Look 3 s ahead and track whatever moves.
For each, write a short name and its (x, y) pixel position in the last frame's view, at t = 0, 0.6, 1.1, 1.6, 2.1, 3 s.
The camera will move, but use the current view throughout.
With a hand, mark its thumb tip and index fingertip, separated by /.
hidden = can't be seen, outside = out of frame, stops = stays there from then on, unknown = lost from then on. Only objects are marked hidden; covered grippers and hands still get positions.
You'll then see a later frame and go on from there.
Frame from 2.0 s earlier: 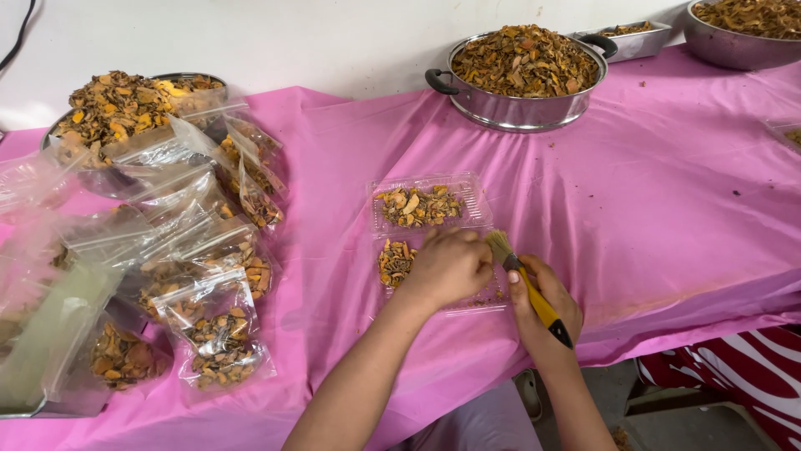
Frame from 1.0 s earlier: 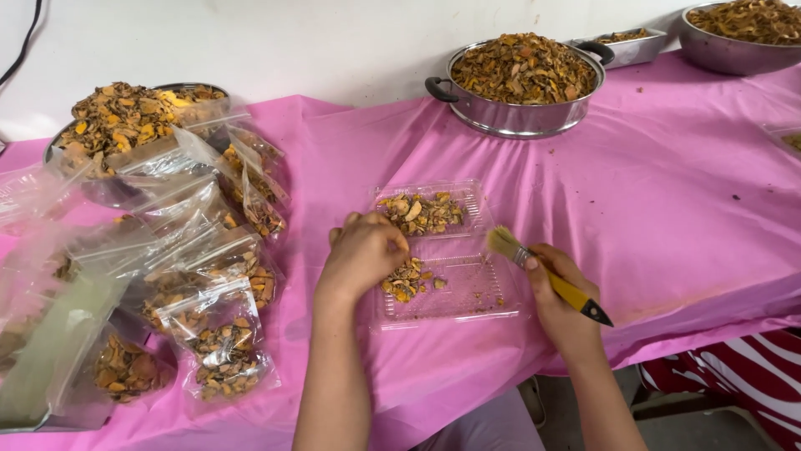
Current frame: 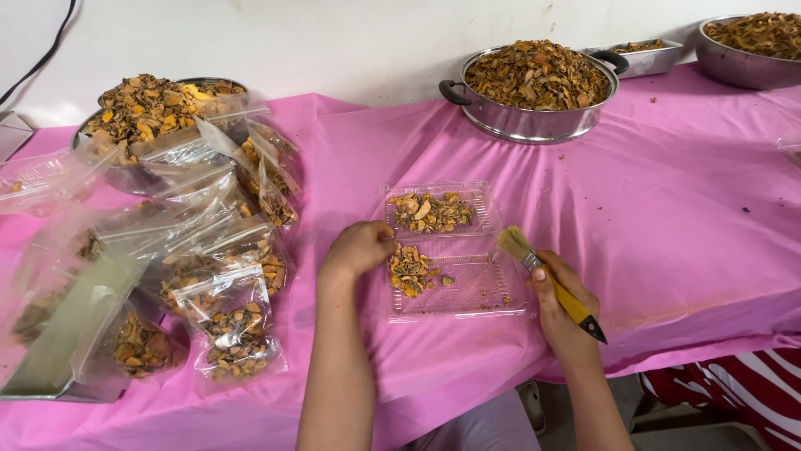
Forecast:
yellow-handled paintbrush: (553, 286) (556, 285) (554, 283) (545, 285) (539, 287) (549, 301)
left hand: (398, 247)/(394, 238) (445, 278)/(447, 264) (486, 303)/(484, 295) (511, 306)/(512, 295) (514, 292)/(511, 286) (481, 230)/(491, 231)
right hand: (538, 267)/(537, 253) (540, 267)/(539, 252) (537, 267)/(536, 252) (525, 267)/(525, 254) (521, 268)/(521, 253) (521, 276)/(516, 264)

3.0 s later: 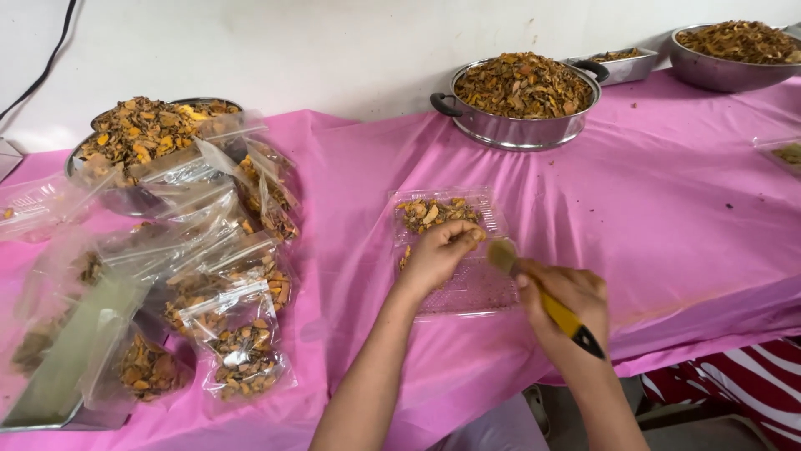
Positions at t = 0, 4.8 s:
yellow-handled paintbrush: (549, 302) (501, 266)
left hand: (479, 236)/(488, 236) (262, 410)/(262, 405)
right hand: (521, 278)/(515, 267) (521, 355)/(491, 357)

